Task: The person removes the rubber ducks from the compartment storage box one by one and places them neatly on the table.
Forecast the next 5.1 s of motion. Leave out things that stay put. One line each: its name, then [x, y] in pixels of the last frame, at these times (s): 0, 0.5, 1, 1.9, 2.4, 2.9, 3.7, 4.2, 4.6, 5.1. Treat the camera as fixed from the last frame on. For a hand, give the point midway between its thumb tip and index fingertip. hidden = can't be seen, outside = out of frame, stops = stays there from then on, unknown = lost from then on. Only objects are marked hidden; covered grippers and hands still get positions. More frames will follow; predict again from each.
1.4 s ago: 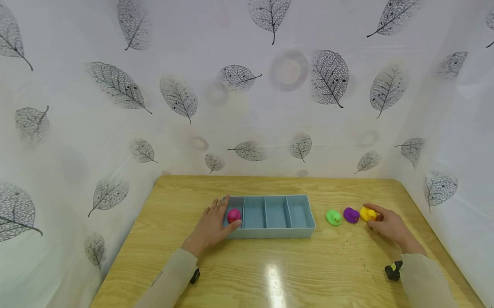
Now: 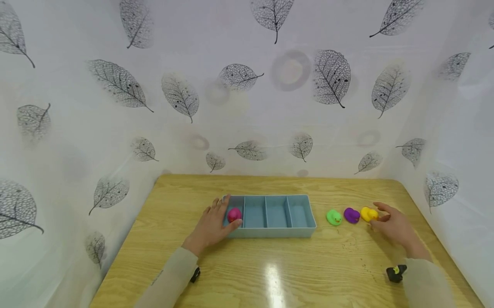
right hand: [373, 212] [361, 199] [322, 193] [269, 204] [248, 210] [239, 210] [234, 212] [233, 212] [233, 213] [233, 217]

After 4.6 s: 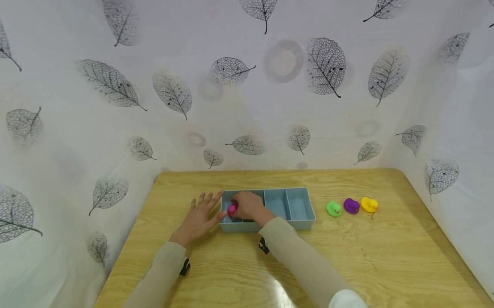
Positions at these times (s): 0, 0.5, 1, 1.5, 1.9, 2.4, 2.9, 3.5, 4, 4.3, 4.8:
pink rubber duck: [232, 209] [232, 209] [232, 208] [232, 208] [232, 208] [234, 205] [236, 202] [241, 199] [248, 196] [257, 194] [274, 192]
right hand: [231, 208] [232, 213] [230, 209] [230, 208] [230, 208] [233, 206] [235, 204] [239, 199] [244, 195] [252, 194] [270, 193]

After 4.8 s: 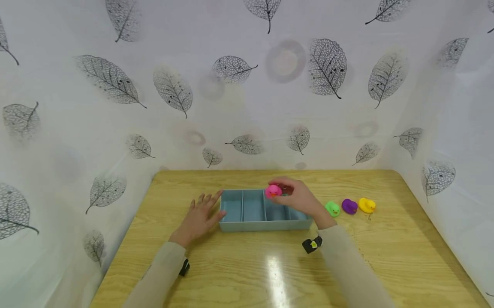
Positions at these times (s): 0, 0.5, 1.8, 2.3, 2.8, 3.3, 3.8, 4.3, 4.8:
pink rubber duck: [273, 192] [293, 193] [353, 193] [373, 197] [384, 198] [387, 201] [387, 205] stops
right hand: [270, 193] [289, 193] [352, 192] [371, 195] [381, 196] [384, 200] [385, 204] [381, 203] [381, 204]

